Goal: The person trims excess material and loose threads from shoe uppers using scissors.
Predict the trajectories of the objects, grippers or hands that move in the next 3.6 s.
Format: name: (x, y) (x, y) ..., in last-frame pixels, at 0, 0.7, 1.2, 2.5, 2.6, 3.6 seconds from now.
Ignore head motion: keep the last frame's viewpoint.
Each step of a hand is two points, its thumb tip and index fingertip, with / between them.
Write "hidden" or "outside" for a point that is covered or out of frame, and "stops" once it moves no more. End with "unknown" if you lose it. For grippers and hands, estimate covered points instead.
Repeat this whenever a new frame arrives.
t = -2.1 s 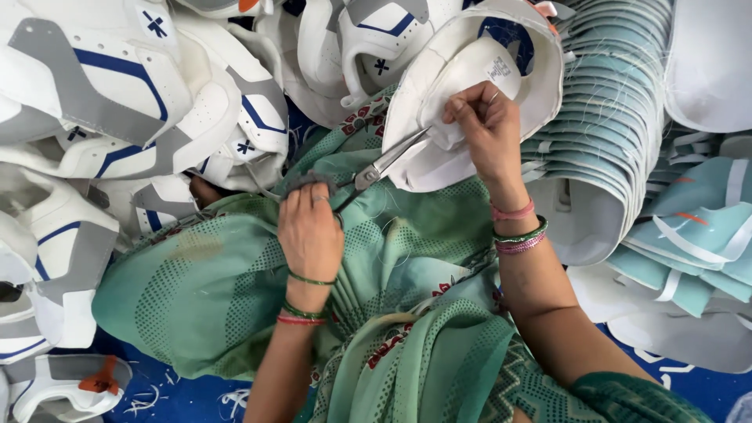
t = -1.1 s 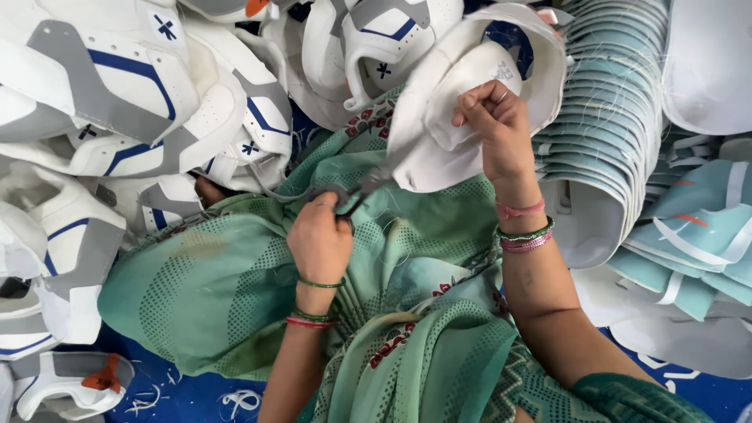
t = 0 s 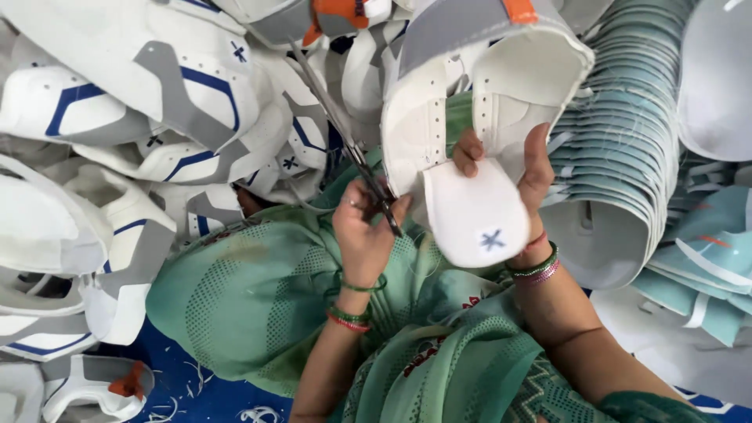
large metal scissors: (356, 156) (336, 201) (300, 210) (356, 191) (350, 186) (158, 251)
white and grey shoe upper: (482, 112) (459, 129) (436, 105) (475, 225) (487, 211) hidden
left hand: (406, 198)/(385, 198) (334, 246)/(316, 203) (338, 259)/(332, 235) (379, 247)/(375, 236) (377, 243)/(376, 230) (235, 235)/(212, 227)
right hand: (552, 130)/(482, 135) (531, 131)/(456, 133) (489, 178)/(459, 128) (428, 163)/(391, 173) (435, 173)/(401, 186) (407, 10)/outside

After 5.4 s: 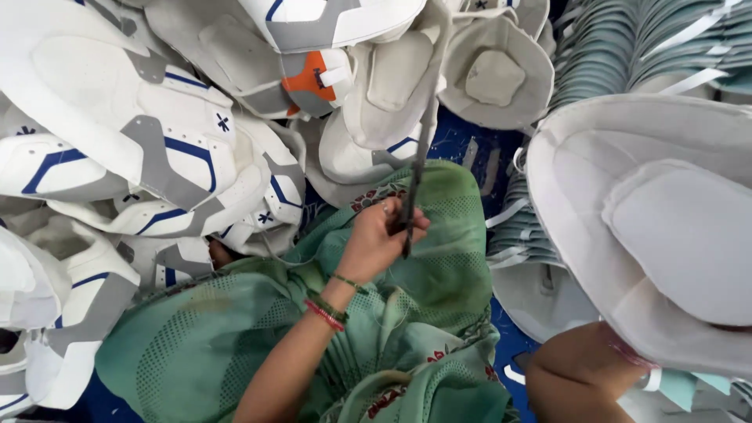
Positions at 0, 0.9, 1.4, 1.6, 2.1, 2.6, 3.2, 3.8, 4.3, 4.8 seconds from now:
large metal scissors: (412, 194) (379, 266) (385, 270) (393, 269) (373, 265) (376, 275) (381, 277) (362, 265) (371, 249) (390, 218)
white and grey shoe upper: (652, 229) (427, 216) (423, 215) (419, 216) (431, 216) (423, 212) (422, 217) (431, 214) (490, 204) (480, 218)
left hand: (419, 229)/(412, 222) (381, 306)/(375, 290) (348, 301)/(347, 275) (356, 291)/(357, 271) (347, 301)/(341, 280) (343, 308)/(341, 285) (343, 305)/(344, 283) (347, 302)/(340, 280) (417, 289)/(396, 261) (420, 251)/(408, 241)
right hand: (732, 223)/(707, 187) (465, 233)/(463, 222) (457, 233)/(451, 225) (463, 224)/(459, 221) (446, 269)/(439, 239) (444, 234)/(449, 230) (445, 238)/(447, 235) (417, 250)/(415, 218) (542, 204)/(518, 181) (534, 213)/(509, 190)

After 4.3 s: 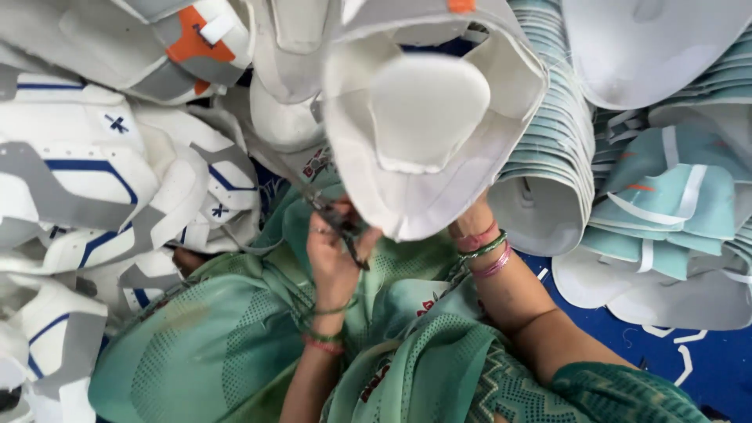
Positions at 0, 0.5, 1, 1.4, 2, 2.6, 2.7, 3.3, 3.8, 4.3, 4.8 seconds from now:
large metal scissors: (317, 202) (337, 162) (314, 159) (331, 207) (337, 207) (351, 210) (346, 214) (324, 203) (313, 203) (294, 198) (313, 136)
white and grey shoe upper: (432, 118) (431, 137) (410, 140) (411, 129) (401, 125) (396, 124) (396, 122) (403, 119) (402, 121) (404, 120) (413, 123)
left hand: (377, 231)/(349, 208) (377, 190)/(363, 182) (342, 187)/(330, 178) (300, 242)/(288, 214) (301, 237)/(300, 220) (323, 248)/(317, 230) (318, 255)/(312, 236) (288, 238)/(280, 218) (278, 230)/(274, 215) (293, 236)/(280, 219) (355, 168)/(340, 164)
right hand: (490, 101)/(460, 82) (489, 114)/(457, 95) (389, 183)/(377, 174) (404, 135)/(405, 137) (400, 136)/(403, 138) (395, 135)/(398, 138) (396, 133)/(396, 134) (386, 130)/(387, 133) (381, 134)/(384, 138) (384, 140)/(385, 140) (469, 174)/(457, 182)

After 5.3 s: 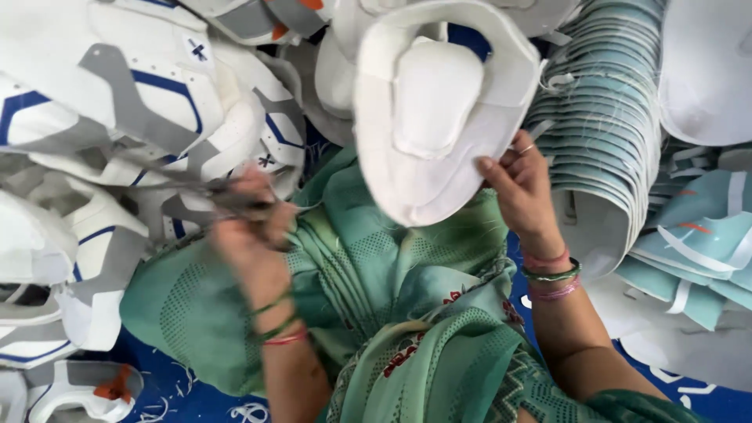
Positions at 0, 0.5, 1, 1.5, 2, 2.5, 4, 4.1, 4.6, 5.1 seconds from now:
large metal scissors: (217, 192) (202, 205) (282, 221) (369, 221) (314, 223) (293, 202) (257, 215) (195, 197) (331, 164) (360, 240)
white and grey shoe upper: (442, 112) (313, 141) (443, 92) (484, 93) (465, 87) (405, 110) (454, 89) (402, 91) (388, 172) (378, 153)
left hand: (238, 198)/(255, 181) (299, 216)/(283, 192) (340, 255)/(312, 226) (382, 277)/(383, 254) (376, 266)/(364, 242) (357, 231)/(335, 220) (325, 270)/(313, 236) (268, 264)/(283, 210) (374, 227)/(344, 216) (348, 278)/(337, 262)
right hand: (483, 159)/(488, 133) (511, 140)/(513, 117) (515, 119)/(480, 82) (551, 132)/(515, 82) (534, 124)/(496, 86) (513, 166)/(447, 103) (526, 195)/(480, 75) (443, 232)/(439, 131) (429, 193)/(403, 147) (526, 115)/(480, 104)

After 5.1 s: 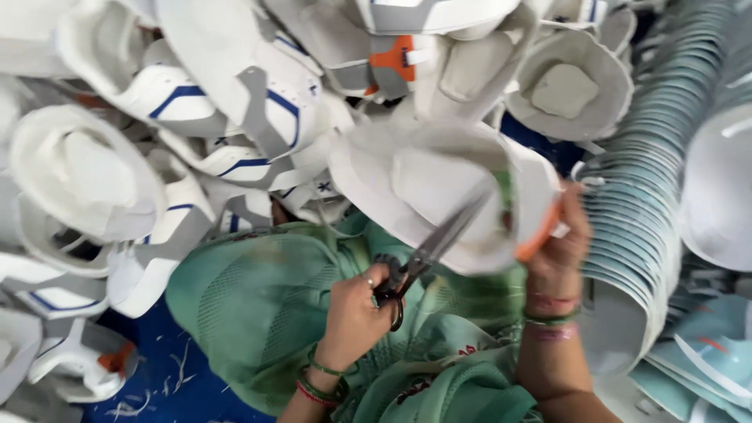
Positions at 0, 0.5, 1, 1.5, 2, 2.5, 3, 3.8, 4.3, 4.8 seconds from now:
large metal scissors: (417, 262) (228, 284) (140, 203) (469, 133) (412, 271) (363, 178) (444, 254) (440, 250) (449, 253) (324, 226)
white and grey shoe upper: (447, 194) (350, 251) hidden hidden hidden hidden hidden hidden hidden hidden
white and grey shoe upper: hidden hidden hidden (406, 114) (527, 94) (519, 130) (567, 79) (516, 64) (508, 58) (524, 181)
left hand: (399, 293)/(393, 277) (264, 287)/(249, 285) (180, 214)/(111, 213) (488, 194)/(452, 203) (438, 322)/(435, 300) (365, 215)/(374, 203) (424, 336)/(450, 316) (423, 338)/(454, 324) (428, 334)/(459, 327) (379, 273)/(376, 253)
right hand: (581, 187)/(543, 172) (483, 170)/(467, 166) (383, 218)/(372, 212) (381, 197)/(388, 211) (533, 130)/(538, 104) (538, 163)/(548, 130) (575, 147)/(551, 125) (552, 113)/(527, 88) (528, 101)/(509, 77) (528, 228)/(515, 194)

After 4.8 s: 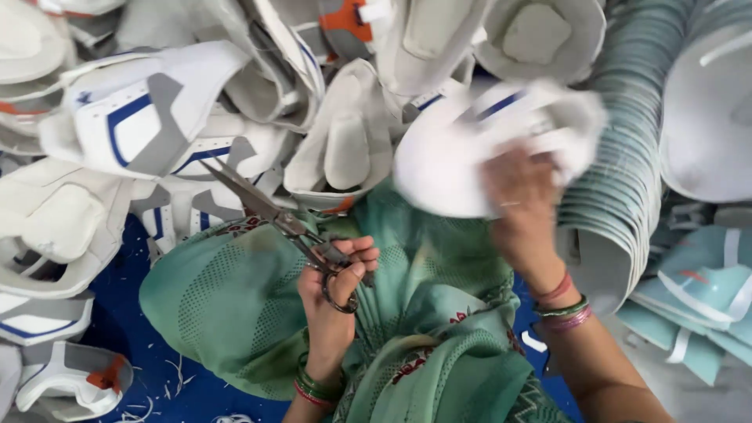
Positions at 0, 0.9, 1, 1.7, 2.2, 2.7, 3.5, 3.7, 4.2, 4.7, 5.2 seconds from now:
large metal scissors: (289, 224) (368, 197) (368, 199) (391, 210) (389, 222) (400, 225) (405, 214) (407, 216) (431, 214) (373, 200) (397, 191)
white and grey shoe upper: (496, 147) (472, 170) (472, 167) (474, 167) (475, 167) (470, 168) (470, 172) (472, 173) (472, 174) (463, 176) (514, 130)
left hand: (355, 265)/(348, 244) (337, 229)/(331, 206) (337, 233)/(332, 211) (349, 238)/(354, 228) (357, 258)/(351, 233) (361, 252)/(364, 241) (368, 252)/(367, 228) (373, 252)/(371, 231) (404, 261)/(396, 246) (373, 251)/(365, 240) (426, 234)/(427, 220)
right hand: (505, 195)/(488, 162) (434, 172)/(437, 165) (447, 168)/(451, 160) (466, 162)/(466, 163) (459, 202)/(467, 177) (475, 176)/(472, 173) (481, 163)/(479, 156) (480, 153)/(482, 150) (477, 148)/(479, 148) (493, 124)/(520, 101) (601, 113)/(574, 103)

